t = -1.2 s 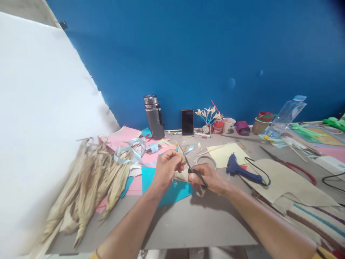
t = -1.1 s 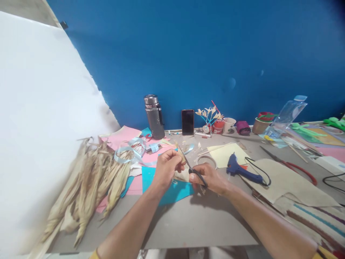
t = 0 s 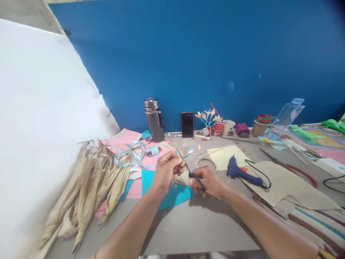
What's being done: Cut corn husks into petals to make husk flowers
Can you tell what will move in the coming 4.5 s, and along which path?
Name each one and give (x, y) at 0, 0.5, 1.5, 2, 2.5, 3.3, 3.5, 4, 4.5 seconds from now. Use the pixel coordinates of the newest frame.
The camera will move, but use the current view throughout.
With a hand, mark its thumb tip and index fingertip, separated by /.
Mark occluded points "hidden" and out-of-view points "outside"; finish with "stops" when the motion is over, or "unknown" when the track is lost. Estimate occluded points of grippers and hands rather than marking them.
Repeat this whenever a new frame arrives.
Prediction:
black-handled scissors: (191, 174) (194, 166) (205, 160) (207, 156) (199, 167) (197, 174) (199, 168) (205, 159) (207, 158)
corn husk petal piece: (181, 158) (182, 157) (186, 161) (190, 163) (181, 158) (179, 159) (182, 161) (193, 165) (196, 167)
left hand: (181, 161)/(178, 164) (185, 161)/(181, 164) (187, 162)/(186, 167) (193, 166)/(187, 169) (183, 159)/(179, 162) (182, 161)/(178, 164) (183, 162)/(180, 164) (196, 166)/(190, 169) (201, 170)/(193, 172)
right hand: (186, 184)/(196, 190) (187, 174)/(194, 181) (198, 171)/(198, 166) (201, 169)/(200, 165) (199, 174)/(199, 181) (196, 185)/(204, 188) (197, 178)/(200, 182) (196, 166)/(198, 162) (197, 166)/(200, 163)

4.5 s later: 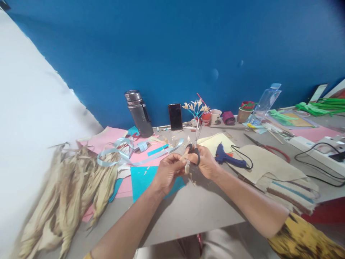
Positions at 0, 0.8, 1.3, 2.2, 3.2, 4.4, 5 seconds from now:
black-handled scissors: (194, 148) (197, 145) (191, 150) (184, 166) (189, 153) (195, 147) (179, 165)
corn husk petal piece: (184, 158) (181, 156) (178, 154) (170, 156) (173, 157) (181, 155) (166, 150)
left hand: (189, 160)/(182, 163) (180, 159)/(176, 161) (179, 155)/(177, 159) (172, 159)/(170, 161) (174, 160)/(171, 161) (183, 155)/(179, 161) (168, 154)/(167, 155)
right hand: (185, 157)/(188, 154) (187, 153)/(188, 151) (182, 157)/(186, 158) (181, 174)/(192, 180) (180, 162)/(184, 162) (185, 154)/(187, 153) (176, 171)/(182, 179)

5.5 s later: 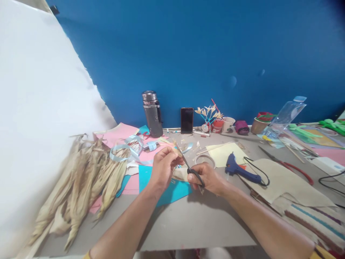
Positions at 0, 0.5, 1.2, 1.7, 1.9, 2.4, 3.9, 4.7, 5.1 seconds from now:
black-handled scissors: (190, 170) (190, 170) (190, 171) (190, 171) (190, 172) (193, 164) (180, 181) stops
corn husk petal piece: (177, 150) (177, 151) (176, 151) (176, 152) (177, 153) (188, 158) (180, 140) (202, 151) (201, 153)
left hand: (179, 156)/(178, 159) (178, 157)/(177, 159) (178, 156)/(176, 160) (180, 158)/(176, 162) (179, 158)/(177, 162) (189, 160)/(185, 162) (183, 146)/(181, 150) (203, 147)/(199, 156) (204, 151)/(200, 160)
right hand: (185, 179)/(194, 188) (187, 177)/(192, 187) (187, 178)/(194, 188) (187, 177)/(194, 188) (186, 178)/(195, 189) (190, 171)/(193, 182) (189, 159)/(190, 155) (212, 148)/(207, 150) (202, 154)/(204, 155)

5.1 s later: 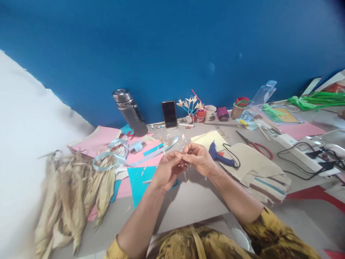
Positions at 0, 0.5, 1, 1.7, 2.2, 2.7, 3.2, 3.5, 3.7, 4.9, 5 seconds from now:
right hand: (182, 156)/(185, 154) (184, 156)/(188, 152) (185, 158)/(189, 154) (185, 159)/(191, 154) (185, 158)/(193, 154) (185, 158)/(193, 153) (186, 157)/(194, 152) (188, 151)/(191, 150) (185, 156)/(188, 151) stops

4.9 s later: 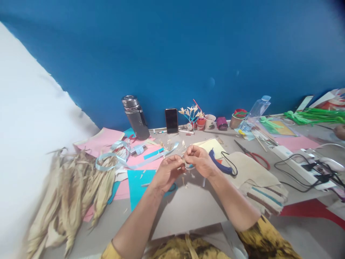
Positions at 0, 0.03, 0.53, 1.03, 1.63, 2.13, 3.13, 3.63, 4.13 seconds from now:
corn husk petal piece: (184, 160) (184, 159) (181, 155) (174, 155) (168, 152) (177, 154) stops
small corn husk petal: hidden hidden hidden hidden (181, 141) (180, 151) stops
left hand: (184, 160)/(181, 164) (183, 160)/(181, 165) (184, 157)/(182, 158) (176, 154)/(172, 155) (171, 151)/(167, 153) (178, 154)/(180, 154) (179, 154)/(175, 155) (179, 154)/(175, 155) (176, 154)/(172, 154)
right hand: (185, 159)/(190, 155) (185, 159)/(189, 155) (182, 155)/(189, 154) (183, 130)/(184, 130) (179, 137)/(180, 137) (180, 149)/(180, 147) (182, 150)/(185, 152) (180, 151)/(183, 153) (179, 152)/(184, 153)

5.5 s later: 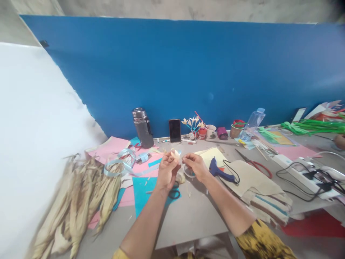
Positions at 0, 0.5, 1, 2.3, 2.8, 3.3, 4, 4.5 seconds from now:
corn husk petal piece: (175, 155) (178, 158) (179, 158) (179, 159) (180, 158) (180, 157) (179, 156) (167, 155)
small corn husk petal: (180, 158) (183, 157) (183, 157) (181, 161) (182, 157) (183, 156) (182, 155) (168, 157)
left hand: (179, 160)/(174, 154) (183, 162)/(176, 152) (184, 160)/(176, 154) (184, 162)/(177, 155) (182, 160)/(174, 156) (182, 160)/(179, 161) (184, 161)/(180, 162) (169, 156)/(165, 156)
right hand: (182, 158)/(184, 162) (183, 160)/(182, 161) (184, 158)/(184, 161) (190, 154)/(192, 158) (182, 160)/(184, 163) (182, 159)/(185, 163) (183, 160)/(185, 164) (190, 153)/(191, 156)

